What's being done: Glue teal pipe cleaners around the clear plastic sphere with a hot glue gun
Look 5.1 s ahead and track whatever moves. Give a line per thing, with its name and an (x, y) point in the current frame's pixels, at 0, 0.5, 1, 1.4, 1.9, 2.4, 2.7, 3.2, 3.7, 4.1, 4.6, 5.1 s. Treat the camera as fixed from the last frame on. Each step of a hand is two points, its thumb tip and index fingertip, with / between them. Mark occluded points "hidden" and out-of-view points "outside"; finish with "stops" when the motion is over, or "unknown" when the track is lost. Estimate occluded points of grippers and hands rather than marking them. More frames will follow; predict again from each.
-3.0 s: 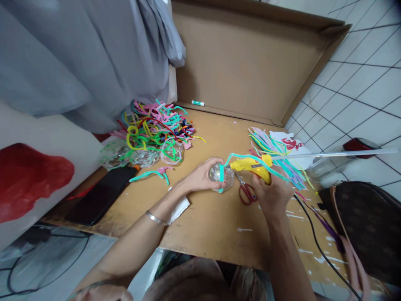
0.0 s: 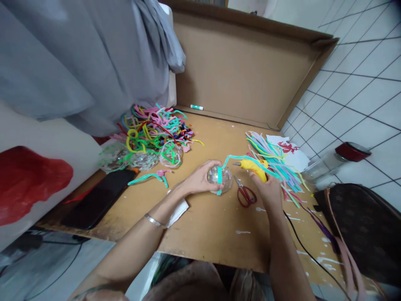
long teal pipe cleaner: (253, 160) (256, 162) (252, 160) (252, 175) (252, 186) (251, 190) (250, 192) (248, 195) (245, 199) (242, 204) stops
right hand: (241, 173)/(244, 177) (245, 180)/(246, 176) (218, 168)/(218, 156) (227, 171)/(223, 170) (224, 179)/(217, 177) (222, 183)/(215, 183) (221, 184)/(213, 185) (218, 187)/(210, 190) unknown

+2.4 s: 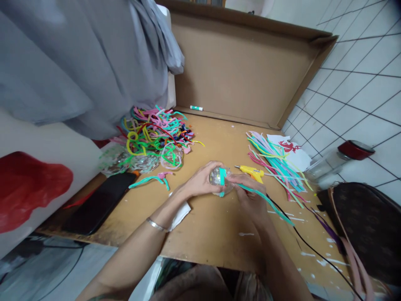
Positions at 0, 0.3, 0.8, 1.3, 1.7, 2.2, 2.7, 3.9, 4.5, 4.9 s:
long teal pipe cleaner: (254, 191) (253, 193) (251, 196) (248, 200) (245, 206) (245, 210) (246, 208) (247, 205) (249, 204) (250, 200)
left hand: (213, 189)/(214, 169) (213, 189)/(214, 170) (212, 190)/(214, 170) (210, 191)/(214, 170) (212, 191)/(213, 170) (209, 191)/(212, 169) (210, 191)/(213, 165) (215, 191)/(215, 170) (216, 190)/(218, 176) (217, 204)/(219, 174)
right hand: (224, 185)/(217, 184) (223, 186)/(215, 187) (221, 188)/(213, 191) unknown

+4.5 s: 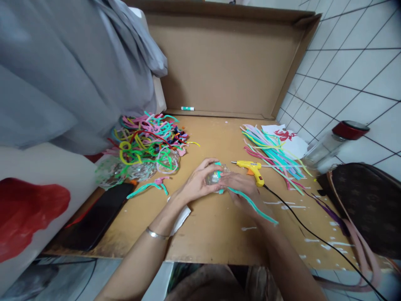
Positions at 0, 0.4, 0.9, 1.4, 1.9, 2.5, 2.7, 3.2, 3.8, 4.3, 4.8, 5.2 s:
long teal pipe cleaner: (247, 197) (248, 193) (251, 186) (250, 185) (249, 189) (247, 193) (245, 191) (239, 198) (249, 173) (245, 167) (236, 158) (236, 155)
left hand: (214, 187)/(214, 173) (217, 201)/(215, 171) (216, 198)/(215, 172) (216, 198)/(215, 172) (218, 199)/(217, 174) (218, 198)/(217, 173) (218, 197)/(216, 172) (217, 197)/(216, 173) (216, 196)/(216, 172) (216, 186)/(209, 165) (214, 182)/(205, 163) (214, 180)/(206, 162)
right hand: (216, 187)/(207, 187) (216, 185)/(210, 183) (218, 180)/(214, 176) (219, 178)/(216, 177) (219, 177)/(216, 178) (221, 175)/(216, 176) (221, 176)/(217, 176) (217, 180)/(214, 179) (217, 177)/(217, 181) (242, 180)/(243, 174) (236, 170)/(250, 168) (242, 169)/(252, 170)

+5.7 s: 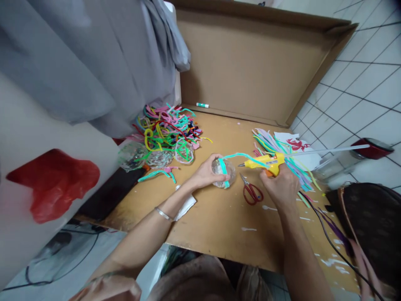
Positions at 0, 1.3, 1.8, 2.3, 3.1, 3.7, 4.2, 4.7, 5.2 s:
long teal pipe cleaner: (245, 156) (251, 174) (252, 172) (251, 174) (252, 177) (250, 180) stops
left hand: (219, 179)/(213, 161) (220, 187)/(217, 165) stops
right hand: (254, 171)/(262, 169) (247, 173)/(254, 171) (249, 174)/(255, 170) (249, 173)/(254, 170) (250, 174)/(252, 169) (251, 175)/(253, 171) stops

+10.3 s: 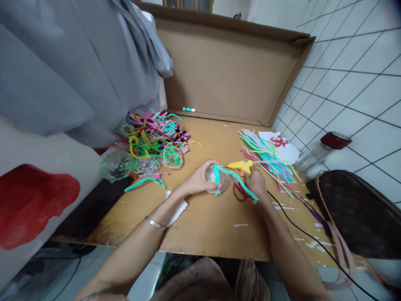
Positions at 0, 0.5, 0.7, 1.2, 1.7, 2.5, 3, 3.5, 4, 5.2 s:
long teal pipe cleaner: (239, 179) (243, 172) (244, 168) (244, 177) (245, 182) (245, 182) (245, 183) stops
left hand: (211, 188)/(208, 167) (212, 188)/(210, 165) (213, 189)/(211, 165) (212, 189)/(211, 166) (211, 189)/(211, 166) (212, 190)/(212, 168) (212, 190)/(212, 169) (212, 188)/(210, 165) (213, 187)/(212, 168) (213, 202)/(213, 171)
right hand: (235, 173)/(237, 173) (213, 174)/(216, 166) (215, 169)/(214, 167) (222, 174)/(213, 171) (219, 177)/(213, 176) (216, 179)/(213, 178) stops

